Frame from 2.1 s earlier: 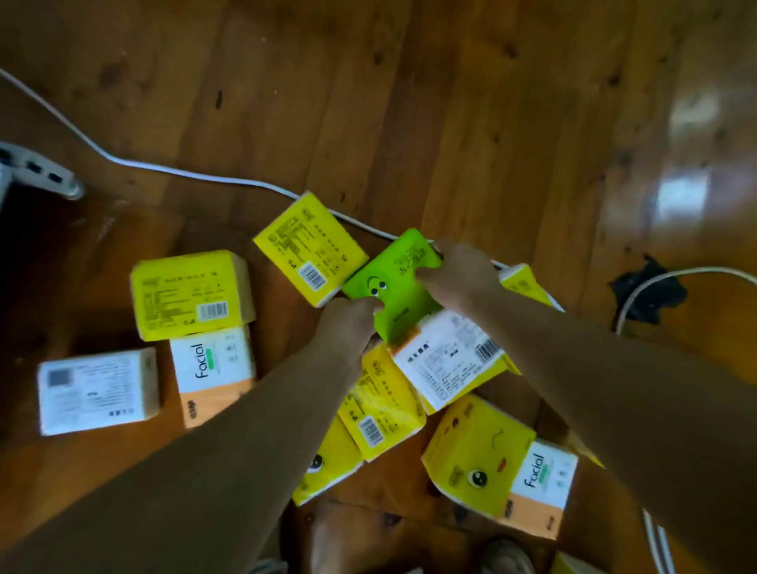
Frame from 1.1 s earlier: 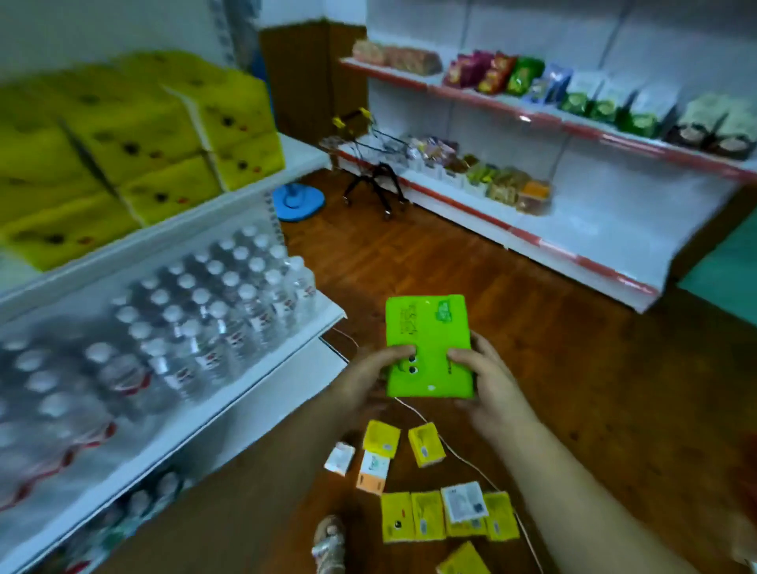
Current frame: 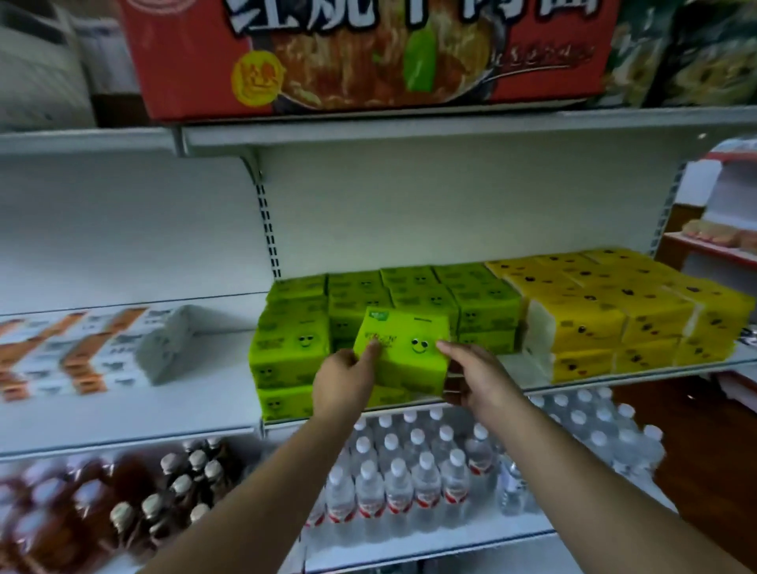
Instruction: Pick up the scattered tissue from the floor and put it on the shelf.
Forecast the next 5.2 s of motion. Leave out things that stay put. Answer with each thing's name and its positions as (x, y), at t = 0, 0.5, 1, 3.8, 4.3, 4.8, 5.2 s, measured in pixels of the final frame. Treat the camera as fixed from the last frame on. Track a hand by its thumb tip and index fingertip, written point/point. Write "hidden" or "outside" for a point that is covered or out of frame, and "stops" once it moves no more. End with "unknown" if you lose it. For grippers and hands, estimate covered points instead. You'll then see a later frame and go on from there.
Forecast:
green tissue pack: (403, 348) (370, 341) (371, 343) hidden hidden (370, 347) (370, 347)
white and orange Facial tissue pack: hidden hidden hidden outside outside outside (19, 490)
left hand: (374, 338)/(369, 371) (352, 345)/(337, 327) (356, 352)/(341, 320) unknown
right hand: (433, 346)/(438, 353) (394, 330)/(396, 334) (392, 332)/(397, 337) outside outside (578, 531)/(600, 549) (131, 442)/(145, 439)

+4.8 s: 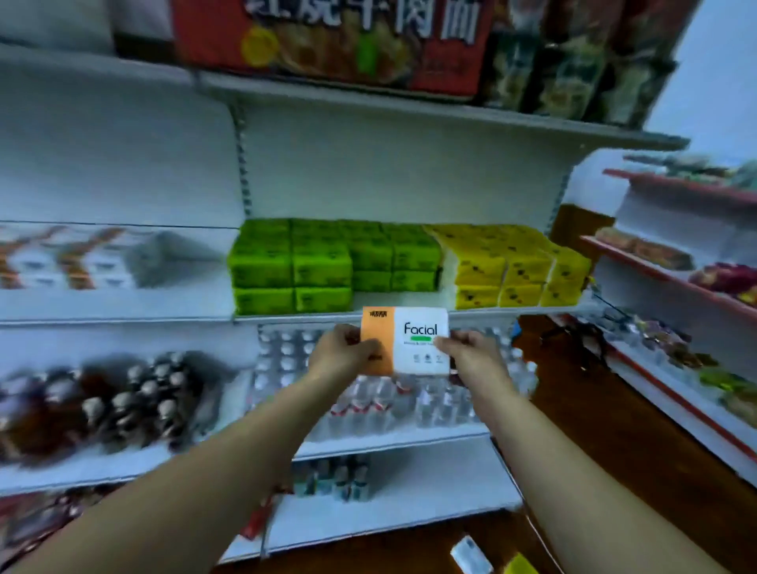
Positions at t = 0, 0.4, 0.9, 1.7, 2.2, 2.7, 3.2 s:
white and orange Facial tissue pack: (405, 341) (131, 286) outside outside outside outside outside
left hand: (376, 343)/(373, 341) (74, 296)/(70, 299) outside outside outside outside (145, 458)/(177, 435)
right hand: (433, 342)/(440, 343) (155, 282)/(166, 281) outside outside outside outside (205, 536)/(196, 529)

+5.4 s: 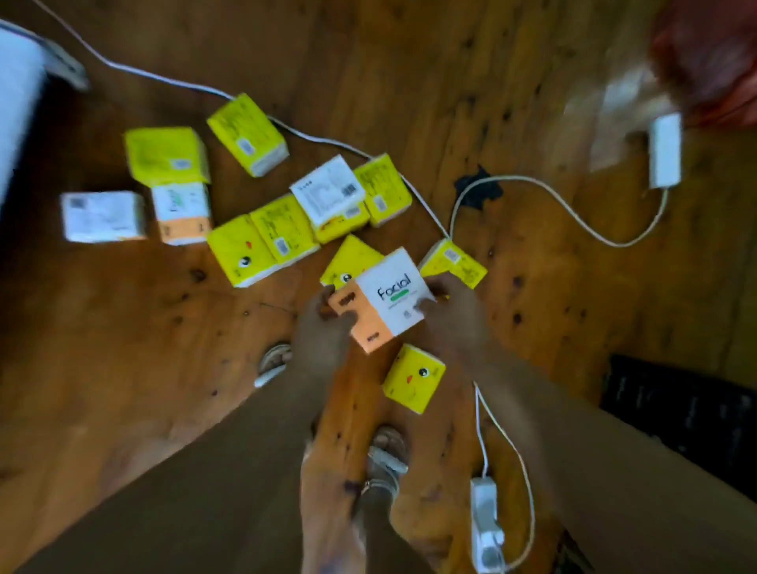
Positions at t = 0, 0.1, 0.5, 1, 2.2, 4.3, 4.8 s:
white and orange Facial tissue pack: (381, 298) (359, 265) hidden hidden hidden hidden hidden
right hand: (420, 301)/(419, 284) (416, 271)/(411, 245) unknown

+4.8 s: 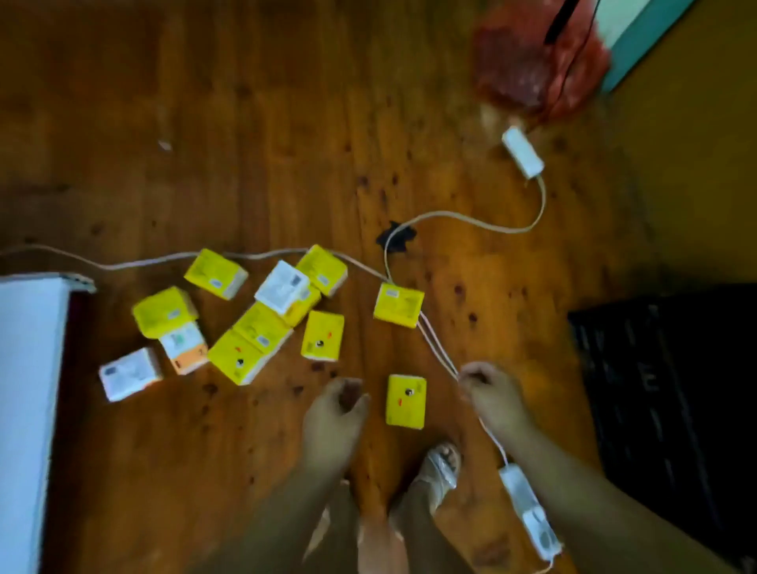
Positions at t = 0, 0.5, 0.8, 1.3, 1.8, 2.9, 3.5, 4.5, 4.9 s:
yellow tissue pack with winking face: (406, 401) (407, 399) (408, 389) (224, 187) hidden hidden hidden hidden hidden
right hand: (458, 381)/(454, 377) (422, 414)/(411, 420) (427, 393)/(423, 393) (268, 173)/(308, 175) unknown

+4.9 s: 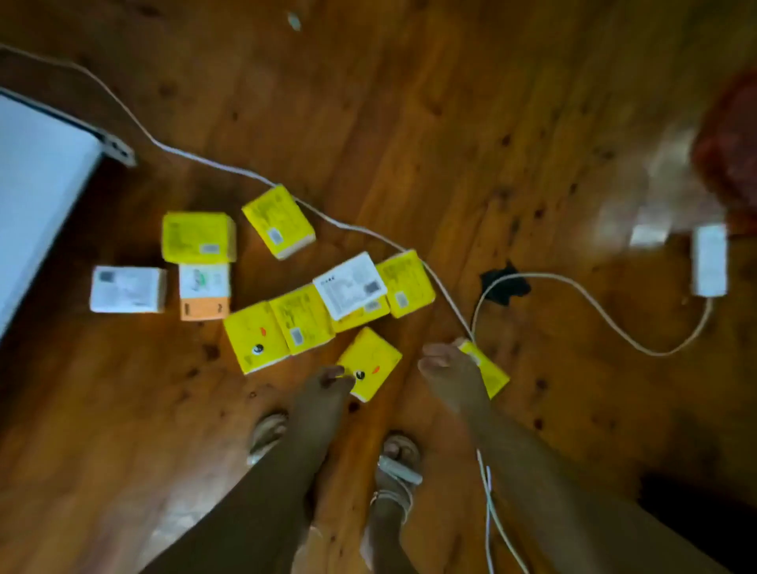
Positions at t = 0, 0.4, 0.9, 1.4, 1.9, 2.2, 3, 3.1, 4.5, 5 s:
yellow tissue pack with winking face: (368, 363) (363, 360) (394, 286) hidden hidden hidden hidden hidden hidden hidden
yellow tissue pack with winking face: (485, 369) (485, 369) (485, 369) (485, 369) (485, 369) (485, 369) (485, 369) (485, 369) (485, 369) (461, 376)
right hand: (421, 361)/(423, 351) (383, 357)/(383, 340) (457, 303)/(455, 251) unknown

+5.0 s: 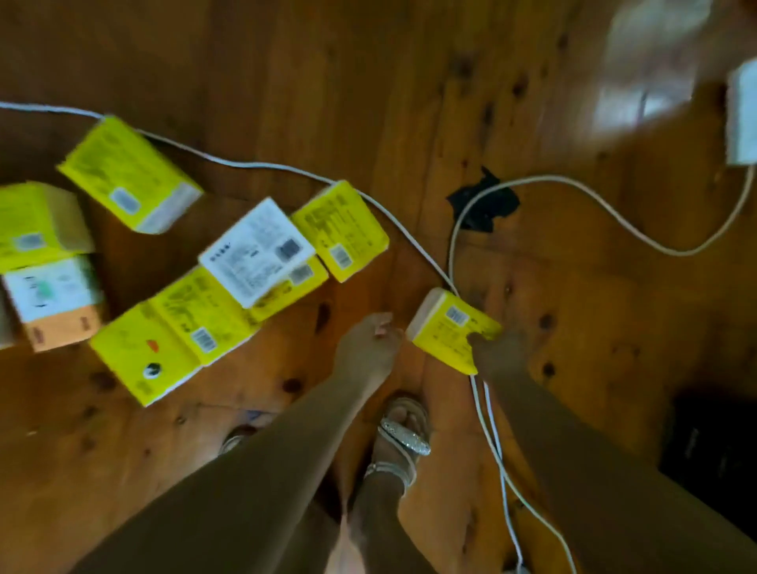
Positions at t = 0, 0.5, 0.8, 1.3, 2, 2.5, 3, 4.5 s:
yellow tissue pack with winking face: (463, 382) (452, 330) (429, 297) hidden hidden hidden hidden hidden

